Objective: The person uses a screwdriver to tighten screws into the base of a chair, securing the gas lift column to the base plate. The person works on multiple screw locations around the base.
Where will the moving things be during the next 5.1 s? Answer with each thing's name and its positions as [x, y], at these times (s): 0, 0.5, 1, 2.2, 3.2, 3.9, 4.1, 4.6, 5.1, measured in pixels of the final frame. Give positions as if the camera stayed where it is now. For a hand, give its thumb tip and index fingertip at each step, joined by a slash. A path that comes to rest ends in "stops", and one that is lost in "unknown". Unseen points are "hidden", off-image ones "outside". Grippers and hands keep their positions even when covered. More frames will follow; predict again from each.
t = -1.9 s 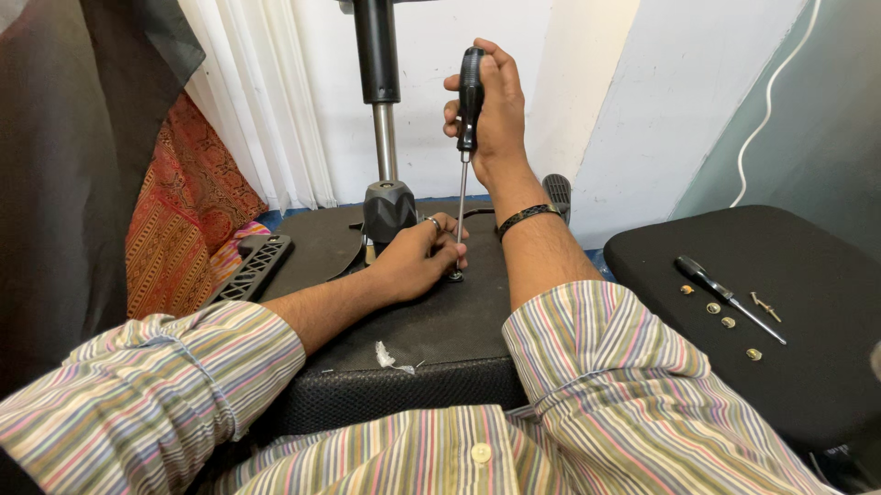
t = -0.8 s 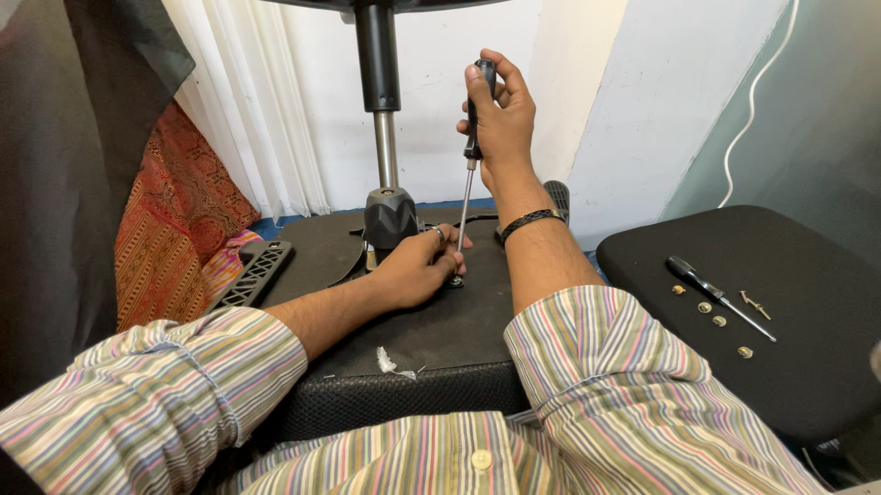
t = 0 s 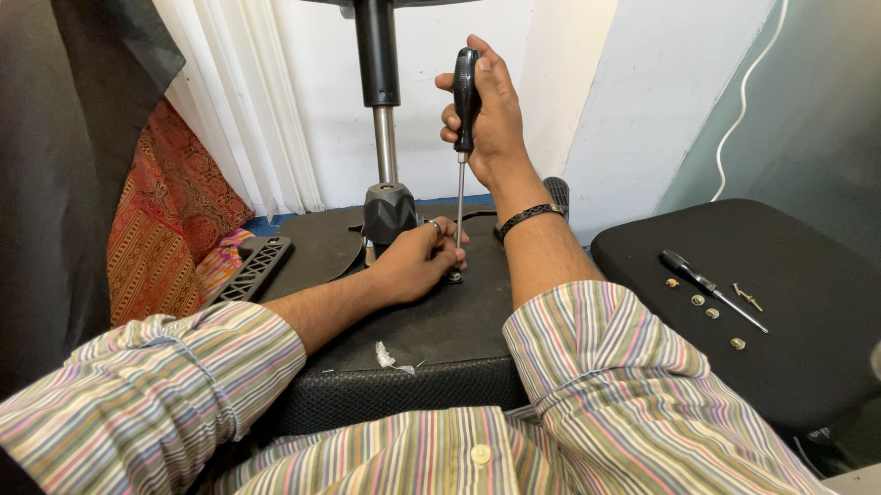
black-handled screwdriver: [463, 147] [462, 147] [465, 150] [463, 147] [459, 145] [463, 146] [470, 146] [483, 146] [476, 147]
right hand: [482, 65]/[467, 44] [485, 62]/[469, 43] [477, 66]/[473, 49] [460, 62]/[466, 40] [471, 60]/[465, 42] [462, 60]/[465, 39] [493, 66]/[480, 39] [515, 46]/[490, 41] [521, 29]/[488, 37]

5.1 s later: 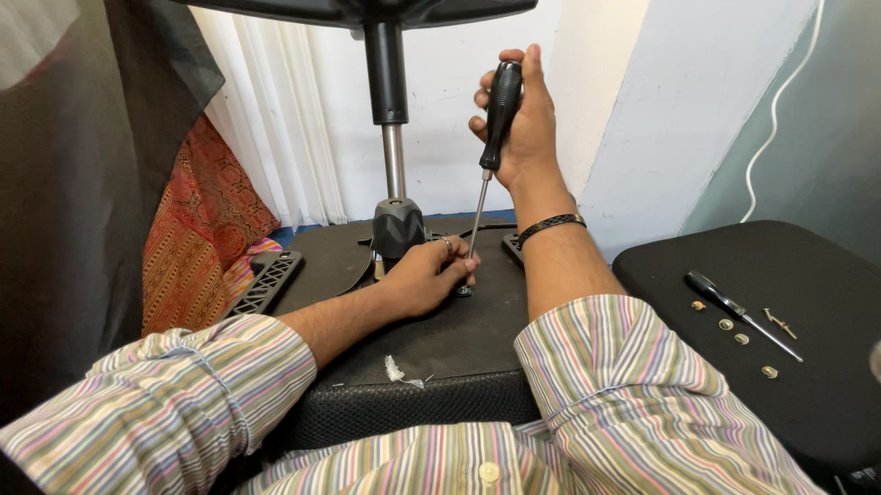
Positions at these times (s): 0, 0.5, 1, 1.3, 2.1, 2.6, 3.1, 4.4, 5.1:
left hand: [471, 262]/[471, 268] [476, 265]/[471, 271] [472, 277]/[479, 272] [468, 272]/[483, 262] [466, 255]/[476, 248] [465, 262]/[475, 255] [464, 267]/[477, 253] [469, 257]/[485, 253] [466, 292]/[491, 247]
right hand: [534, 52]/[502, 59] [525, 43]/[505, 55] [517, 63]/[503, 63] [541, 79]/[513, 67] [493, 81]/[478, 60] [496, 79]/[490, 64] [513, 78]/[500, 67] [495, 74]/[494, 56] [488, 96]/[516, 61]

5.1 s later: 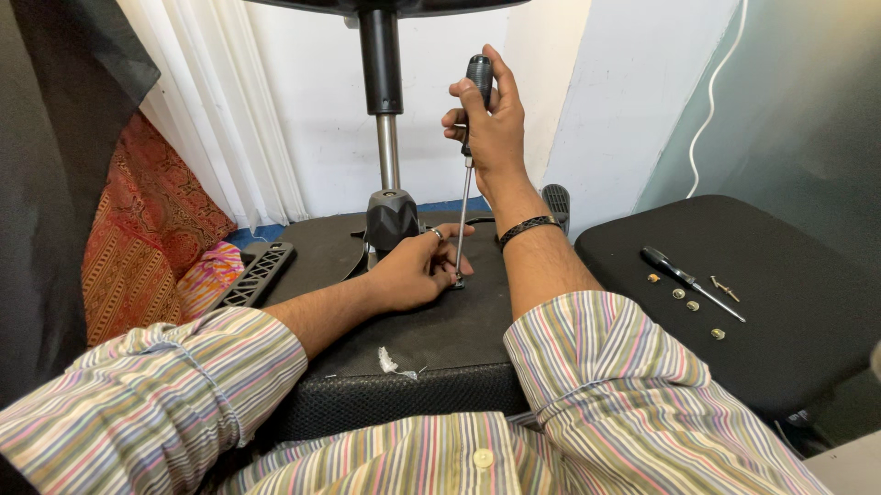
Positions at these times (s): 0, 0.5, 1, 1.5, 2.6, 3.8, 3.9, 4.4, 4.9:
black-handled screwdriver: [469, 154] [454, 145] [451, 144] [458, 148] [455, 155] [460, 148] stops
left hand: [448, 277]/[470, 231] [446, 277]/[457, 220] [450, 271]/[457, 229] [451, 263]/[457, 244] [453, 252]/[453, 244] [455, 267]/[453, 247] [452, 259]/[454, 245] [448, 240]/[461, 233] [458, 273]/[463, 245]
right hand: [460, 81]/[485, 47] [468, 67]/[457, 45] [452, 66]/[453, 47] [462, 65]/[452, 53] [474, 72]/[443, 80] [469, 55]/[463, 50] [463, 56]/[462, 52] [467, 52]/[460, 47] [464, 61]/[460, 45]

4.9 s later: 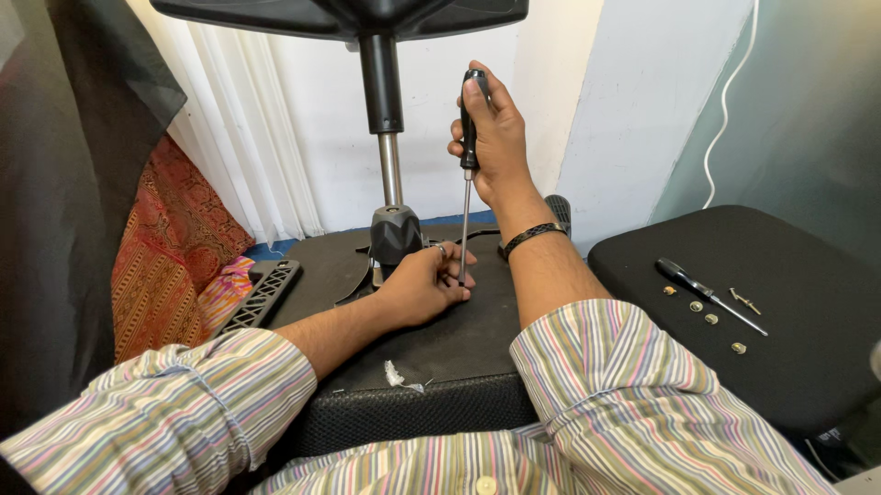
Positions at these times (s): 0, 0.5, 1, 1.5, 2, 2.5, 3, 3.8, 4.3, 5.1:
black-handled screwdriver: [469, 166] [455, 164] [452, 161] [465, 162] [457, 163] [455, 163] [464, 166] [468, 156] [453, 161] [446, 166]
left hand: [464, 293]/[469, 265] [456, 285]/[458, 262] [451, 291]/[456, 263] [455, 291]/[464, 263] [452, 288]/[462, 263] [453, 285]/[460, 263] [455, 289]/[463, 270] [442, 287]/[448, 249] [439, 284]/[449, 247] [452, 290]/[452, 252]
right hand: [468, 80]/[466, 63] [458, 77]/[452, 62] [473, 70]/[442, 68] [487, 68]/[455, 68] [472, 66]/[455, 71] [474, 69]/[448, 71] [497, 75]/[459, 76] [506, 62]/[486, 53] [462, 57]/[455, 53] [430, 83]/[442, 62]

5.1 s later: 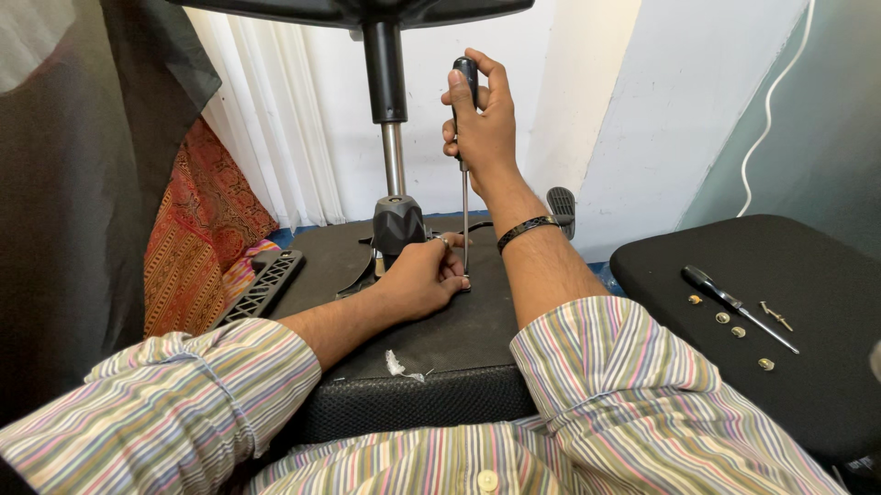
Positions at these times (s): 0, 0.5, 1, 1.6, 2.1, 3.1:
black-handled screwdriver: [464, 159] [469, 157] [476, 161] [470, 155] [470, 159] [506, 148]
left hand: [464, 283]/[467, 246] [462, 283]/[468, 255] [454, 277]/[468, 255] [459, 278]/[464, 259] [465, 286]/[458, 266] [455, 282]/[463, 258]
right hand: [452, 75]/[465, 55] [468, 75]/[473, 51] [482, 80]/[481, 69] [495, 67]/[470, 53] [483, 71]/[470, 81] [559, 68]/[526, 70]

